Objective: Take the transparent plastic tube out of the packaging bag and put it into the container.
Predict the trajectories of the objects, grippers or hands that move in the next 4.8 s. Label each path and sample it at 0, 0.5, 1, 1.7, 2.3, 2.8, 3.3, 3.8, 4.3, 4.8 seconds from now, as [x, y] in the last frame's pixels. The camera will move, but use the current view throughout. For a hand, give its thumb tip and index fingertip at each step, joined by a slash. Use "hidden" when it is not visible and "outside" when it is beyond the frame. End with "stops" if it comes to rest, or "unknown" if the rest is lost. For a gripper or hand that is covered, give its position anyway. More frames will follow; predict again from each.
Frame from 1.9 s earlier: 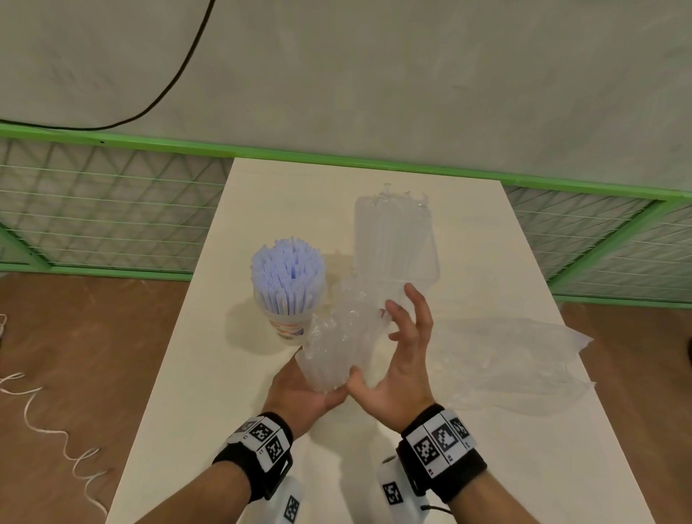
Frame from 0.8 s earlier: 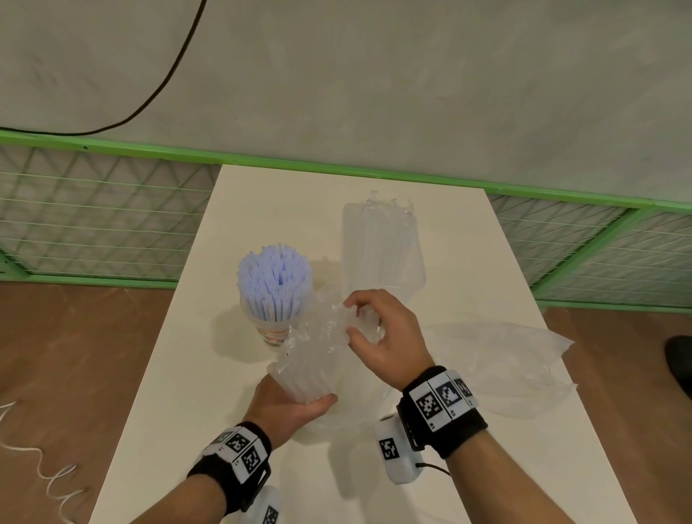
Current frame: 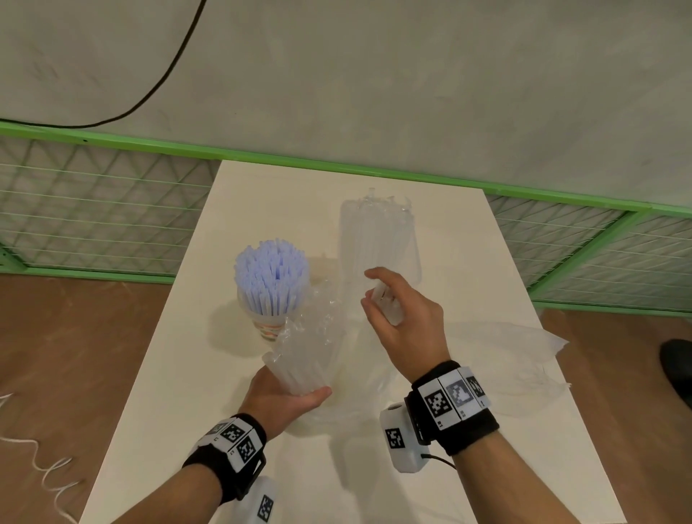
small bunch of transparent tubes: [378, 322] [390, 315] [406, 227] [374, 250] hidden hidden hidden hidden hidden hidden
left hand: [330, 395]/[314, 369] [333, 393]/[312, 362] [332, 393]/[309, 364] [333, 394]/[310, 363] [330, 392]/[308, 364] [329, 399]/[304, 358] [329, 397]/[307, 352] [337, 385]/[307, 330] [339, 385]/[309, 334] [335, 390]/[317, 349]
right hand: [365, 301]/[365, 279] [396, 258]/[396, 243] [415, 153]/[417, 141] [363, 228]/[362, 211] [362, 239]/[354, 219] [347, 342]/[332, 276] [325, 370]/[305, 319] [335, 374]/[319, 304] [343, 357]/[328, 295] [334, 350]/[325, 321]

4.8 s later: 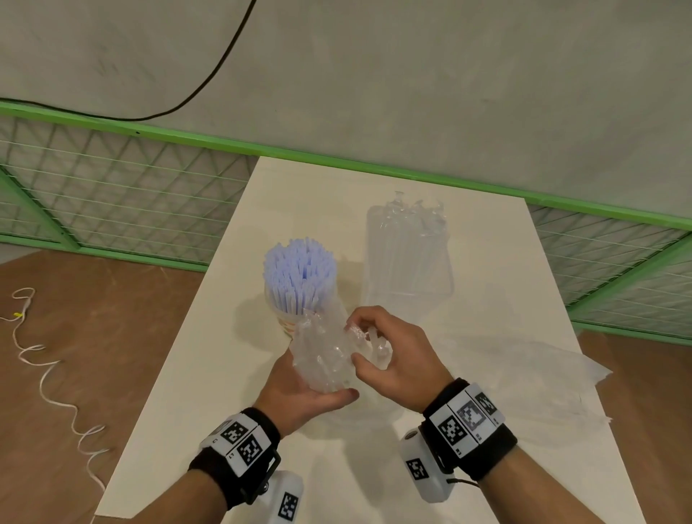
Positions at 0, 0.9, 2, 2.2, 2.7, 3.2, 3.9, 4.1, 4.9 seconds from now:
small bunch of transparent tubes: [372, 348] [383, 343] [465, 204] [412, 244] hidden hidden hidden hidden hidden
small bunch of transparent tubes: hidden hidden hidden hidden hidden hidden [362, 324] [368, 328] [376, 326]
right hand: [356, 356]/[349, 326] [366, 337]/[365, 325] [505, 111]/[520, 90] [410, 180]/[409, 167] [386, 246]/[370, 216] [384, 286]/[362, 254] [351, 348]/[344, 320] [354, 342]/[352, 310] [357, 317]/[355, 308]

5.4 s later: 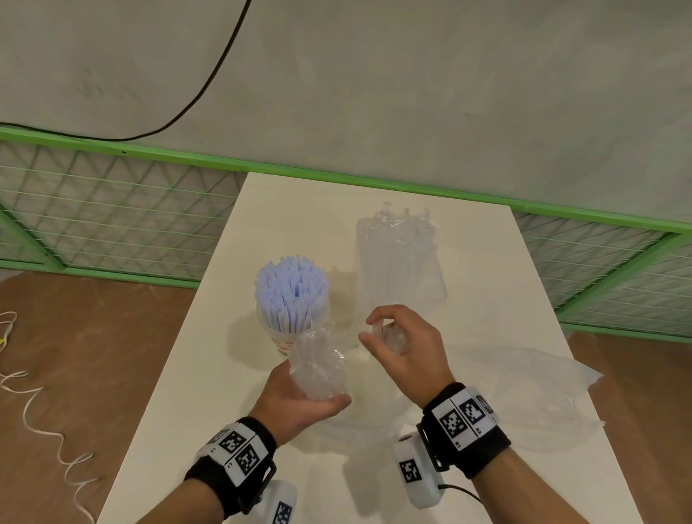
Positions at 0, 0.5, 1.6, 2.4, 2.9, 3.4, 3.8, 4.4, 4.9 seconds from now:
bundle of transparent plastic tubes: [319, 364] [319, 360] [321, 360] [321, 365] [316, 368] [317, 367] [321, 366] [322, 362] [330, 354]
clear packaging bag with rolled rim: [365, 408] [365, 408] [365, 408] [365, 408] [365, 408] [370, 403] [360, 430] stops
small bunch of transparent tubes: [388, 344] [456, 260] hidden hidden hidden hidden hidden hidden hidden
left hand: [348, 398]/[338, 359] [346, 397]/[336, 360] [348, 397]/[338, 360] [348, 402]/[337, 365] [347, 405]/[334, 366] [347, 404]/[337, 370] [350, 405]/[342, 363] [351, 390]/[347, 371] [361, 378]/[353, 361]
right hand: [366, 333]/[370, 323] [497, 166]/[523, 147] [383, 266]/[370, 234] [392, 258]/[374, 228] [406, 251]/[398, 217] [402, 375]/[397, 364] [348, 400]/[338, 340] [361, 376]/[366, 351] [362, 369]/[365, 356]

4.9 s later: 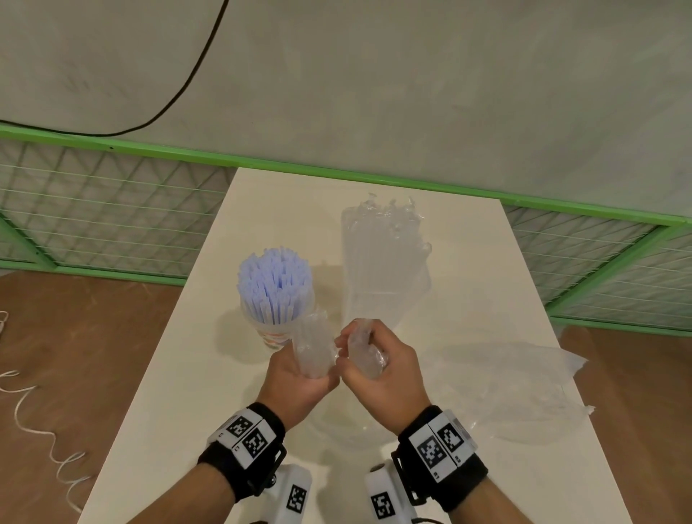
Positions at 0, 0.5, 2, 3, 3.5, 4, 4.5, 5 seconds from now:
small bunch of transparent tubes: [365, 350] [359, 365] [419, 266] hidden hidden hidden hidden hidden
small bunch of transparent tubes: hidden hidden hidden hidden hidden [352, 337] [361, 342] [379, 345]
left hand: [344, 368]/[337, 352] [346, 370]/[337, 353] [331, 365]/[328, 352] [331, 361]/[327, 349] [333, 361]/[328, 350] [356, 360]/[351, 338] [340, 359]/[333, 347] [328, 362]/[340, 342]
right hand: [343, 358]/[345, 345] [334, 371]/[335, 357] [434, 193]/[462, 177] [373, 263]/[355, 234] [376, 248]/[357, 222] [339, 353]/[330, 319] [339, 338]/[336, 330] [358, 336]/[360, 330]

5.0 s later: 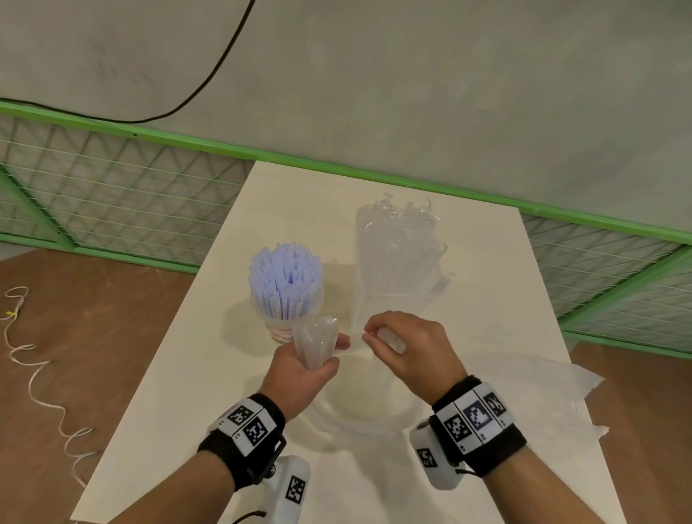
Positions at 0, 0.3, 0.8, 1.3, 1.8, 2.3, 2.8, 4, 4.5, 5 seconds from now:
bundle of transparent plastic tubes: [316, 340] [314, 341] [314, 340] [316, 340] [320, 342] [320, 346] [326, 353] [448, 209] [402, 255] hidden
small bunch of transparent tubes: [386, 348] [416, 319] [462, 211] hidden hidden hidden hidden hidden hidden hidden
left hand: [334, 361]/[347, 342] [331, 360]/[343, 345] [331, 359]/[341, 347] [334, 358]/[343, 348] [337, 360]/[346, 351] [342, 359]/[347, 352] [344, 385]/[337, 358] [372, 293]/[359, 298] [376, 293]/[359, 298] [399, 274]/[405, 219]
right hand: [366, 337]/[368, 332] [421, 263]/[426, 262] [488, 132]/[497, 131] [403, 242]/[383, 228] [379, 276]/[366, 231] [375, 265]/[361, 230] [289, 360]/[293, 347] [485, 104]/[487, 114] [387, 223]/[388, 218] [397, 267]/[405, 222]

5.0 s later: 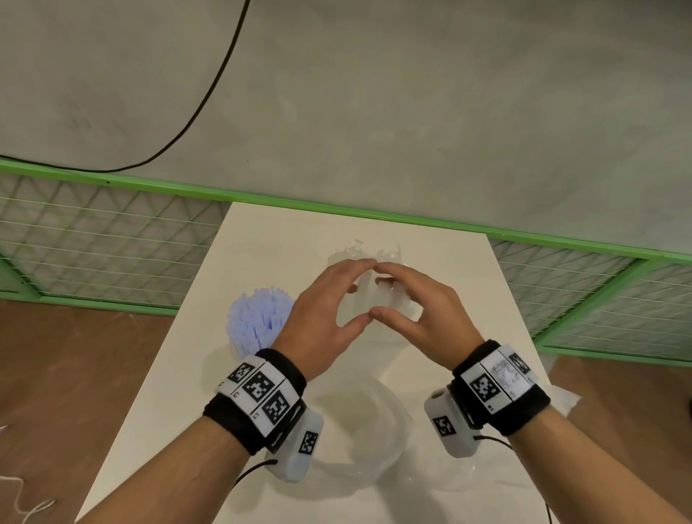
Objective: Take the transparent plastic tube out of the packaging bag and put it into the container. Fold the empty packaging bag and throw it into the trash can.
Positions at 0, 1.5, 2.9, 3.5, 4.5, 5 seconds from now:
clear packaging bag with rolled rim: [351, 435] [351, 435] [351, 435] [351, 435] [333, 448] [307, 460]
left hand: [374, 314]/[377, 262] [361, 279]/[353, 249] [376, 304]/[367, 266] [367, 275]/[361, 246] [286, 415]/[297, 411] [323, 479]/[334, 407]
right hand: [373, 308]/[377, 263] [373, 278]/[395, 249] [374, 273]/[378, 248] [376, 292]/[388, 262] [390, 424]/[388, 423] [360, 397]/[364, 403]

